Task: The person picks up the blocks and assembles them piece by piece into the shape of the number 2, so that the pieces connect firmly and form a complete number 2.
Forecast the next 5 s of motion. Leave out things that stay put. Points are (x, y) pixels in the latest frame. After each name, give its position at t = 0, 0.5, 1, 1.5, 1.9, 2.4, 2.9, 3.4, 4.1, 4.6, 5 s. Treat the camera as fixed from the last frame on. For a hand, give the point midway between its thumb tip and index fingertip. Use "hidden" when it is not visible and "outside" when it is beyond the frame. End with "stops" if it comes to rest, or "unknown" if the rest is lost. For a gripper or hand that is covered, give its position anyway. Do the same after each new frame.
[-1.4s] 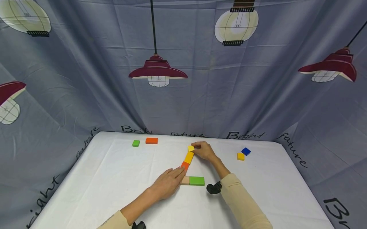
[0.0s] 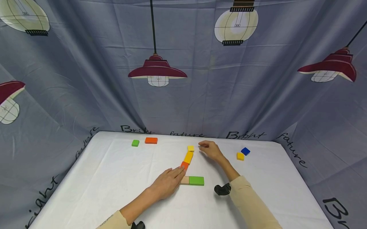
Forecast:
golden yellow square block: (240, 156) (240, 156) (240, 156) (240, 156) (240, 156) (241, 156) (240, 156) (238, 154) (229, 147) (219, 141) (211, 140)
right hand: (203, 146) (215, 145) (233, 145) (245, 152) (247, 156) (247, 157) (247, 158) (245, 156) (235, 148) (225, 142) (216, 140)

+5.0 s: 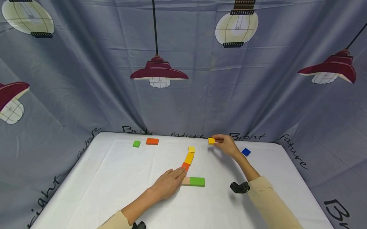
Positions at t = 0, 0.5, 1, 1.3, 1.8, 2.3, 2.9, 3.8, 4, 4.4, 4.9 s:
golden yellow square block: (212, 141) (203, 140) (199, 141) (198, 142) (196, 143) (193, 143) (191, 143) stops
right hand: (217, 141) (208, 141) (204, 141) (203, 143) (200, 143) (197, 144) (196, 143) (195, 143) (194, 143) (194, 143) (198, 141)

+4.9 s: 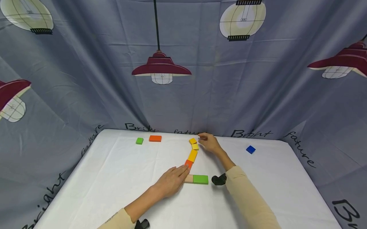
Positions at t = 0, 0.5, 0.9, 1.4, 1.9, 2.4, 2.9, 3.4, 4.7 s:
blue square block: (251, 149) (251, 149) (251, 149) (251, 149) (251, 149) (251, 149) (251, 149) (251, 149) (221, 138)
right hand: (202, 138) (213, 137) (228, 138) (249, 142) (257, 148) (257, 150) (256, 151) (256, 150) (226, 139)

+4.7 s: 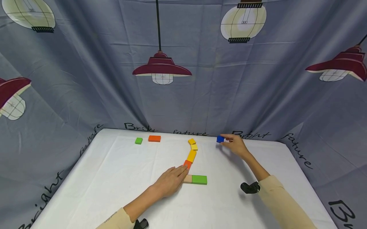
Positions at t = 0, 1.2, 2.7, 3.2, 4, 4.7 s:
blue square block: (220, 139) (199, 133) (190, 135) (188, 136) stops
right hand: (225, 140) (203, 133) (194, 134) stops

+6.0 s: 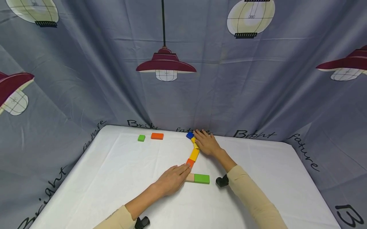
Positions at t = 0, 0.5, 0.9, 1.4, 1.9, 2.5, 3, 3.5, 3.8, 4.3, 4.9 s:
orange rectangular block: (157, 136) (157, 136) (157, 136) (157, 136) (158, 136) (167, 135) (179, 134) stops

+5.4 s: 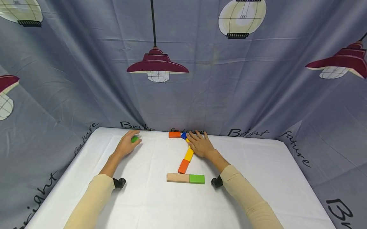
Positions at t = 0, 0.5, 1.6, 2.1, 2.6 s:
small green square block: (135, 139) (135, 139) (147, 138) (159, 138) hidden
left hand: (143, 136) (135, 139) (150, 138) (162, 138) unknown

